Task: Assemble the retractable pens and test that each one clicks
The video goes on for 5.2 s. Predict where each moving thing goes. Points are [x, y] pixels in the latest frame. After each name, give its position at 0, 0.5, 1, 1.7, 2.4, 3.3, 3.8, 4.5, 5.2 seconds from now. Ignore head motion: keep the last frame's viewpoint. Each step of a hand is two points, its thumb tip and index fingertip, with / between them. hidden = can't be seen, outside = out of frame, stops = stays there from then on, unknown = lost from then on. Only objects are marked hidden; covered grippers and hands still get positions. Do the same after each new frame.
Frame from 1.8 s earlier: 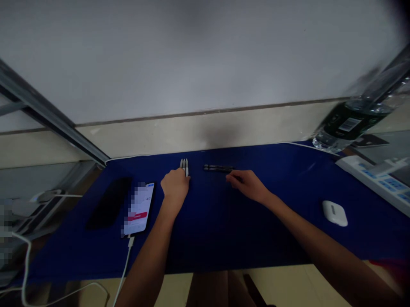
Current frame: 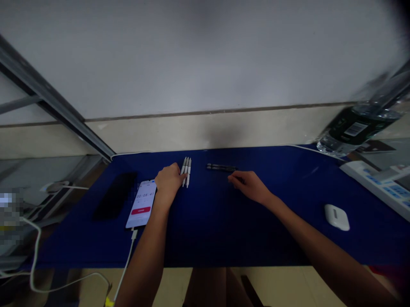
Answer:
black retractable pen: [222, 169] [222, 169] [222, 169] [222, 169] [222, 169] [223, 173] [225, 179] stops
left hand: [186, 175]/[179, 174] [191, 175]/[182, 176] [192, 177]/[185, 178] [191, 176]/[184, 177] [191, 176]/[185, 177] [212, 176]/[209, 170] [222, 181]/[221, 179] [224, 182]/[223, 180] [225, 181]/[222, 183]
right hand: [230, 177]/[232, 186] [230, 177]/[232, 186] [231, 177]/[232, 185] [231, 177]/[232, 185] [232, 176]/[235, 182] [235, 178]/[232, 174] [233, 179]/[229, 178] [231, 182]/[227, 182] [231, 182]/[229, 183]

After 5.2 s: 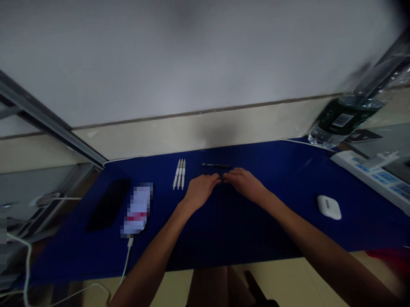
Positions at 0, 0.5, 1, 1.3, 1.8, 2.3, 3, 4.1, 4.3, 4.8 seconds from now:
black retractable pen: [222, 179] [222, 179] [221, 178] [221, 180] [224, 182] [224, 179] [223, 177] [221, 167] stops
left hand: [219, 181]/[217, 182] [220, 181]/[216, 180] [221, 181]/[217, 179] [220, 181]/[218, 179] [223, 185]/[221, 183] [223, 182]/[222, 181] [221, 179]/[222, 179] [208, 173]/[208, 177] stops
right hand: [225, 181]/[223, 183] [225, 175]/[229, 184] [225, 175]/[227, 182] [223, 184]/[224, 176] [225, 183]/[225, 178] [226, 176]/[226, 182] [225, 174]/[222, 175] [236, 166]/[230, 157] [236, 166]/[230, 157] [240, 162]/[236, 155]

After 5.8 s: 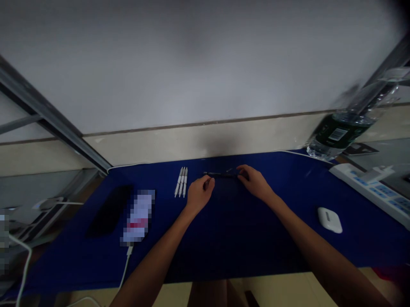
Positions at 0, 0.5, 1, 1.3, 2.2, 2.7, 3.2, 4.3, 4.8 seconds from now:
right hand: [240, 176]/[236, 170] [242, 173]/[238, 169] [233, 175]/[236, 186] [233, 177]/[234, 179] [231, 179]/[231, 181] [231, 179]/[231, 180] [232, 175]/[233, 184] [231, 177]/[233, 183] [229, 182]/[230, 181]

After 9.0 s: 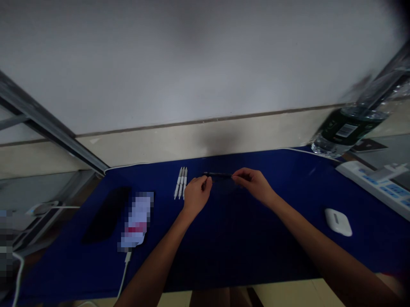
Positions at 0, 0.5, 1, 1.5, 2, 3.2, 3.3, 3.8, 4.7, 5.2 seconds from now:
left hand: [210, 178]/[207, 190] [210, 178]/[207, 189] [210, 178]/[207, 189] [210, 179]/[207, 190] [211, 179]/[208, 190] [212, 179]/[208, 189] [211, 179]/[208, 190] [218, 183]/[215, 193] [218, 183]/[214, 191] [216, 181]/[213, 190]
right hand: [234, 177]/[233, 179] [233, 178]/[233, 181] [233, 178]/[233, 183] [233, 179]/[232, 180] [233, 177]/[237, 188] [234, 176]/[236, 185] [234, 177]/[235, 183] [228, 184]/[232, 191] [245, 174]/[245, 174] [240, 178]/[236, 176]

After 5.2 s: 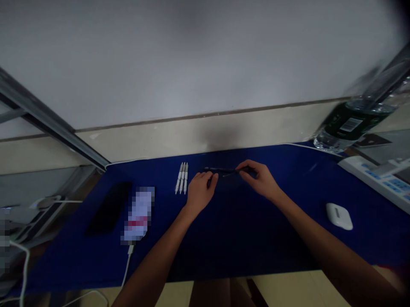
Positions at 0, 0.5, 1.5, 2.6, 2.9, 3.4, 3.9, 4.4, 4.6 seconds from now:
left hand: [217, 175]/[213, 184] [223, 180]/[219, 184] [225, 183]/[225, 179] [223, 181]/[223, 181] [226, 184]/[224, 181] [225, 182]/[222, 183] [222, 179]/[219, 183] [222, 180]/[217, 185] [224, 183]/[218, 186]
right hand: [240, 172]/[237, 170] [233, 178]/[228, 176] [229, 181]/[231, 183] [230, 182]/[232, 185] [230, 180]/[234, 186] [229, 180]/[236, 188] [230, 180]/[228, 178] stops

